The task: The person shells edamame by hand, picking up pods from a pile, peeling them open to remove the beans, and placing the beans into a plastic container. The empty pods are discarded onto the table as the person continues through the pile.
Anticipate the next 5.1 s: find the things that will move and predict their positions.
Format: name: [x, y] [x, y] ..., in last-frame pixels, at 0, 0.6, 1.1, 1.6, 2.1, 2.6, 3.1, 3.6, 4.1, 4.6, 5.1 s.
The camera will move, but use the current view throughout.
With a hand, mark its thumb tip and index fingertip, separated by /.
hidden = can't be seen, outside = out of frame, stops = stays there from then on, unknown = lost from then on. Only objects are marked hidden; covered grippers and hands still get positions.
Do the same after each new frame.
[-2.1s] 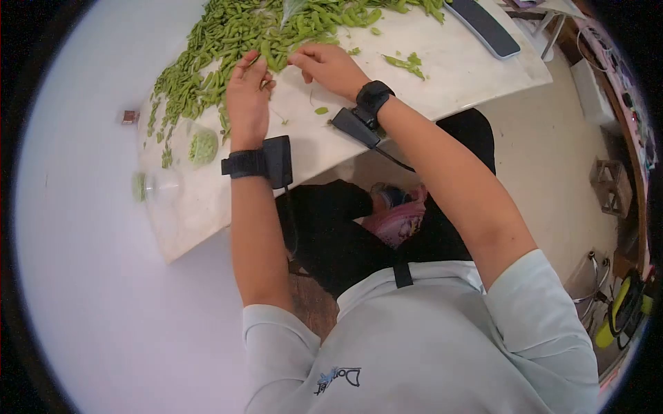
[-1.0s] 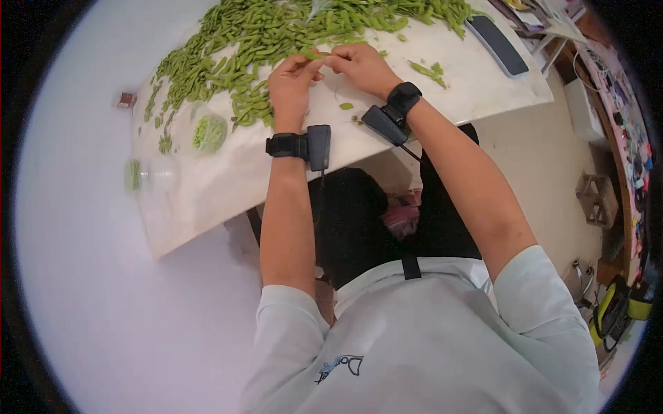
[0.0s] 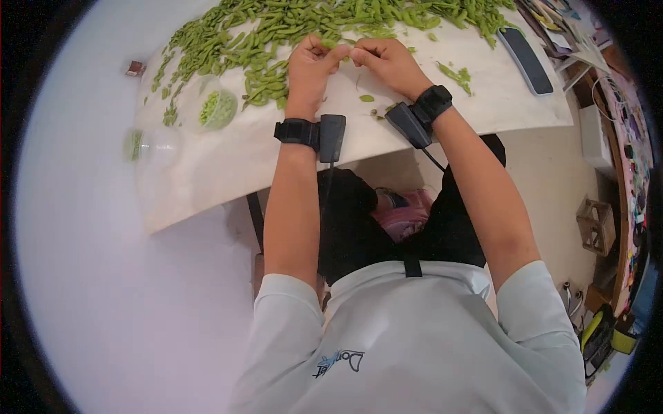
green edamame pod: [333, 45] [333, 41] [337, 43] [340, 47] [348, 50] [345, 48] [342, 49] [342, 53] [346, 41] [344, 39] [335, 45]
left hand: [345, 50]/[333, 51] [346, 46]/[341, 38] [335, 43]/[340, 41] [337, 42]/[343, 44] [340, 44]/[345, 47] [339, 44]/[340, 51] [338, 43]/[342, 51] [342, 43]/[347, 50] [331, 38]/[334, 52] [331, 37]/[331, 52] [325, 36]/[333, 48]
right hand: [352, 52]/[358, 61] [374, 32]/[369, 30] [353, 48]/[355, 58] [351, 54]/[354, 64] [356, 46]/[358, 61] [352, 52]/[355, 66] [353, 51]/[357, 68] [351, 58]/[356, 72] [480, 3]/[476, 9] outside/[484, 0] [339, 50]/[347, 63]

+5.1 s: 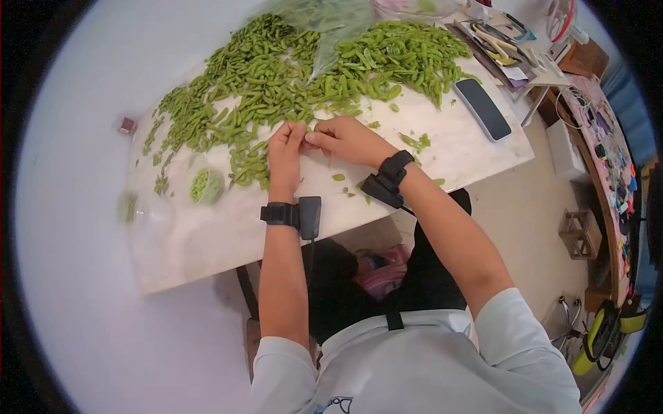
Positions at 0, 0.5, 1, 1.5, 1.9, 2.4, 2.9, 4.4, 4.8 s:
left hand: [299, 123]/[306, 133] [300, 123]/[307, 137] [301, 121]/[309, 133] [306, 123]/[317, 128] [309, 124]/[314, 129] [307, 124]/[313, 126] [300, 123]/[304, 120] [276, 124]/[276, 124] [289, 124]/[290, 122]
right hand: [311, 137]/[319, 147] [309, 132]/[312, 157] [310, 133]/[316, 153] [315, 134]/[329, 152] [317, 132]/[329, 151] [317, 129]/[332, 150] [310, 130]/[322, 147] [253, 109]/[274, 109] [286, 136]/[304, 138]

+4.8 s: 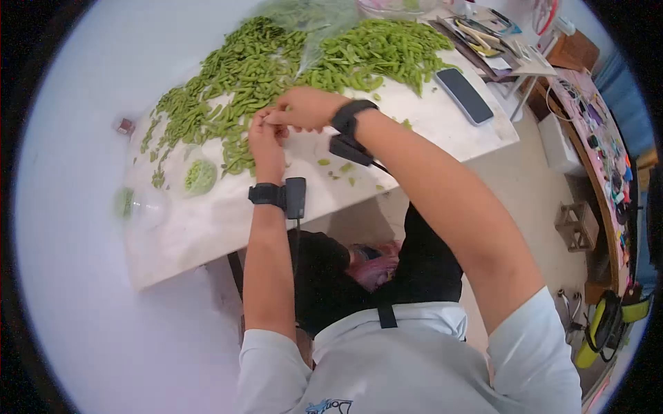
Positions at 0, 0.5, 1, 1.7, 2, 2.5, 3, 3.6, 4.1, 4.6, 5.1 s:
green edamame pod: hidden [293, 127] [294, 122] [297, 123] [299, 122] [303, 123] [306, 122] [304, 117] [305, 115] [304, 113] [310, 114]
left hand: [275, 113]/[277, 112] [288, 114]/[287, 112] [287, 110]/[290, 116] [293, 111]/[297, 126] [295, 113]/[297, 128] [298, 114]/[299, 128] [303, 117]/[305, 128] [299, 118]/[304, 128] [300, 117]/[309, 122] [303, 117]/[291, 109] [305, 124]/[304, 115]
right hand: [271, 121]/[289, 125] [294, 123]/[303, 139] [294, 130]/[308, 137] [298, 125]/[305, 136] [300, 121]/[307, 133] [304, 117]/[310, 135] [307, 114]/[314, 133] [310, 111]/[314, 130] [312, 106]/[316, 126] stops

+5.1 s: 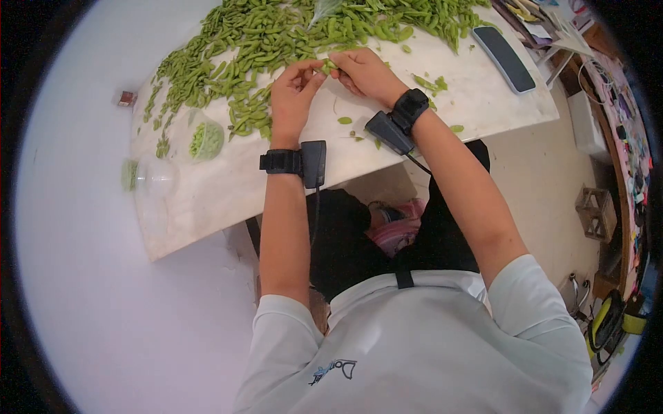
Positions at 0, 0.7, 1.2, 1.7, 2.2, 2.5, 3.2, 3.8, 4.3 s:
left hand: [323, 77]/[321, 67] [311, 74]/[313, 69] [288, 67]/[287, 62] [162, 125]/[163, 122] [154, 126]/[161, 120] [299, 56]/[295, 52] [332, 76]/[322, 69] [216, 89]/[208, 87] [260, 75]/[258, 70]

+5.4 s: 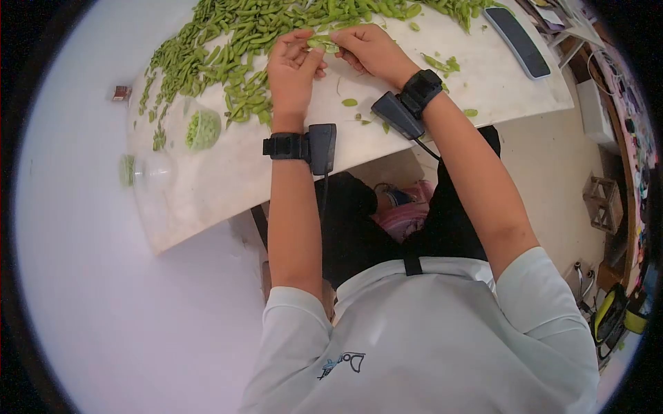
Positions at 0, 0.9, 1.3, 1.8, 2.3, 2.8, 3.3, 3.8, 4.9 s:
green edamame pod: [322, 43] [322, 46] [324, 48] [321, 45] [334, 29] hidden hidden hidden hidden
green edamame pod: hidden hidden hidden hidden hidden hidden hidden [266, 86] [321, 50]
left hand: [321, 49]/[308, 36] [319, 50]/[313, 40] [319, 55]/[319, 43] [309, 51]/[313, 42] [244, 50]/[244, 45] [128, 156]/[131, 149] [225, 93]/[221, 83] [277, 84]/[270, 71] [329, 59]/[322, 53]
right hand: [332, 36]/[342, 58] [330, 39]/[339, 60] [329, 41]/[338, 61] [329, 39]/[338, 59] [340, 28]/[337, 44] [341, 27]/[337, 30] [343, 28]/[337, 31] [350, 32]/[335, 32] [330, 45]/[334, 51]

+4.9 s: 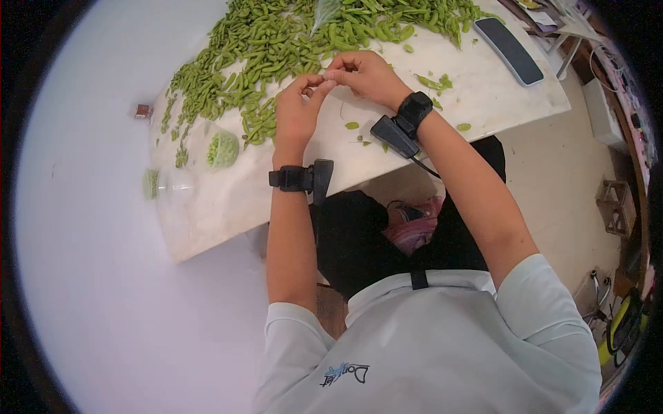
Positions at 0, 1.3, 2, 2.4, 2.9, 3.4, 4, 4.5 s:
green edamame pod: [322, 79] [287, 67] [320, 76] [320, 81] [325, 78] [331, 79] [331, 72] [332, 74]
left hand: [330, 87]/[324, 81] [284, 68]/[289, 63] [311, 69]/[321, 68] [312, 70]/[323, 72] [318, 72]/[326, 76] [321, 74]/[328, 74] [327, 78]/[321, 67] [336, 83]/[327, 73]
right hand: [329, 74]/[334, 80] [332, 65]/[340, 81] [322, 80]/[333, 88] [322, 82]/[325, 93] [326, 76]/[335, 94] [330, 72]/[342, 93] [333, 63]/[349, 88] [332, 63]/[347, 86]

